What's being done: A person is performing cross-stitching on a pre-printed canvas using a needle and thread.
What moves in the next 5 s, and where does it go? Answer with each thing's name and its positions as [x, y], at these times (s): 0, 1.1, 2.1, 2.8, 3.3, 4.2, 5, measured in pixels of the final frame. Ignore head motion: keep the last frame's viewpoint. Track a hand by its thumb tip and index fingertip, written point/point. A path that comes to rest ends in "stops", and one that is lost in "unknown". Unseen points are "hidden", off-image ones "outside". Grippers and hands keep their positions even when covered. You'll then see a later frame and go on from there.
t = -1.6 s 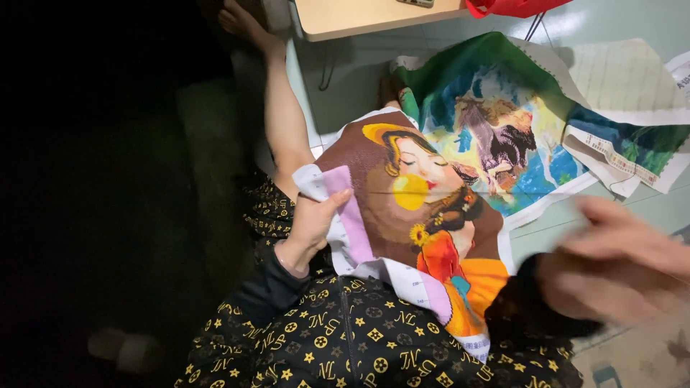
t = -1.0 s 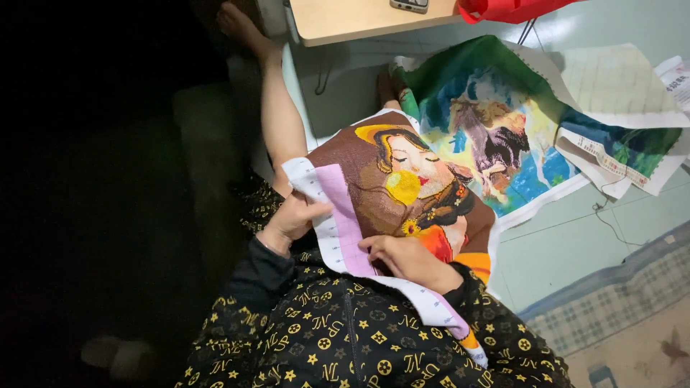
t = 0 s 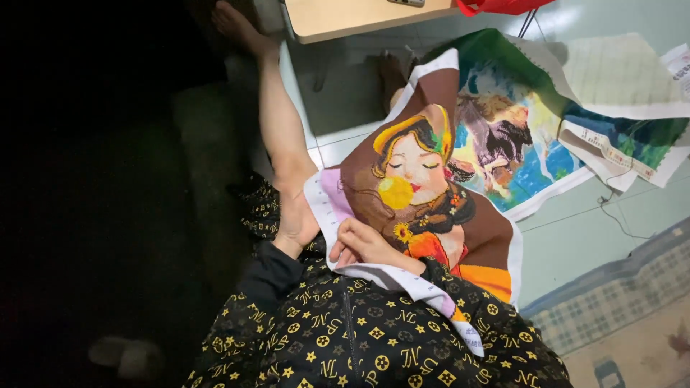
cross-stitch canvas with woman's portrait: [399, 213] [417, 216] stops
needle with brown thread: hidden [424, 228] [372, 188] [370, 188] [373, 188] [372, 188] hidden
left hand: [287, 188]/[320, 173] [365, 188]/[359, 169] [366, 186]/[356, 168] [365, 189]/[355, 171] stops
right hand: [345, 234]/[341, 236] [441, 257]/[426, 244] [388, 192]/[379, 190] [387, 192]/[377, 190] [390, 190]/[381, 184] [381, 187]/[375, 185] outside/[581, 386]

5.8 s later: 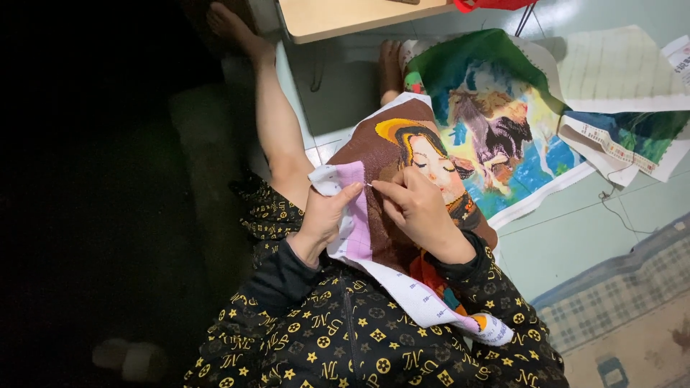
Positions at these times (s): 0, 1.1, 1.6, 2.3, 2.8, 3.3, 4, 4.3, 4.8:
needle with brown thread: [369, 184] [372, 183] [370, 182] [435, 220] [396, 199] [365, 183] stops
right hand: [385, 192]/[377, 188] [392, 186]/[378, 181] [386, 183]/[377, 180] [492, 246]/[473, 231] [442, 244]/[428, 241] [382, 189]/[371, 184] stops

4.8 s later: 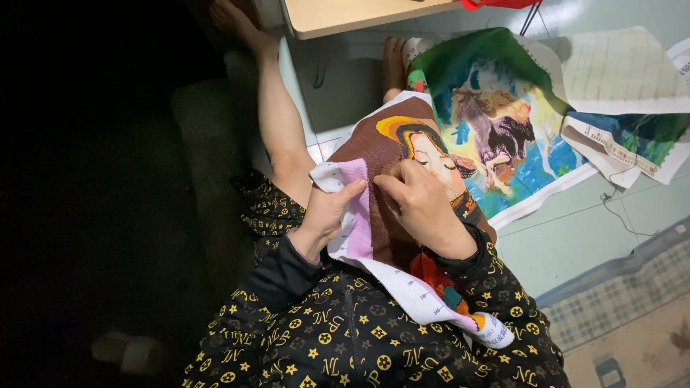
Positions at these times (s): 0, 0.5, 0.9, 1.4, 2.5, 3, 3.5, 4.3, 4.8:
right hand: [386, 184]/[376, 184] [392, 181]/[379, 178] [395, 181]/[380, 178] [388, 179]/[380, 176] [510, 314]/[507, 307] [385, 189]/[374, 186] [389, 189]/[378, 184] [386, 181]/[379, 180] [387, 183]/[378, 181]

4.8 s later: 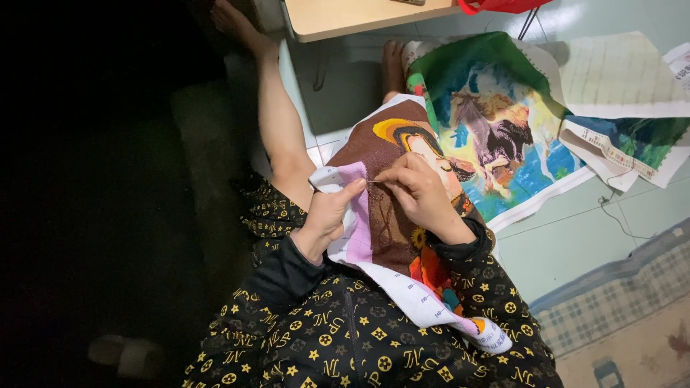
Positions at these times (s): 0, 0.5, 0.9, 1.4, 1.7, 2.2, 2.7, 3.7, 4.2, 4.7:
needle with brown thread: [371, 182] [372, 181] [362, 178] [611, 194] [485, 187] [370, 181] [372, 181] [376, 177] [375, 178] [372, 169]
right hand: [388, 181]/[378, 179] [385, 180]/[380, 178] [376, 176]/[360, 174] [636, 246]/[642, 220] [425, 188]/[407, 188] [386, 185]/[377, 179] [389, 178]/[378, 179] [388, 166]/[379, 171] [381, 169]/[376, 172] [388, 177]/[373, 170]

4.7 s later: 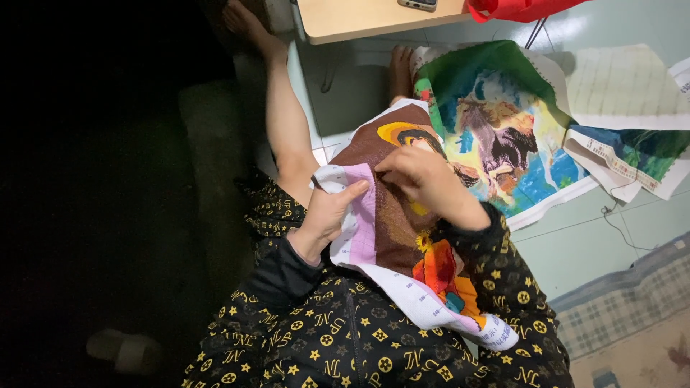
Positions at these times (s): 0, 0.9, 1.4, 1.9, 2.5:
needle with brown thread: [375, 171] [458, 334] hidden hidden [374, 188]
right hand: [391, 179]/[376, 172] [519, 378]/[498, 360] unknown

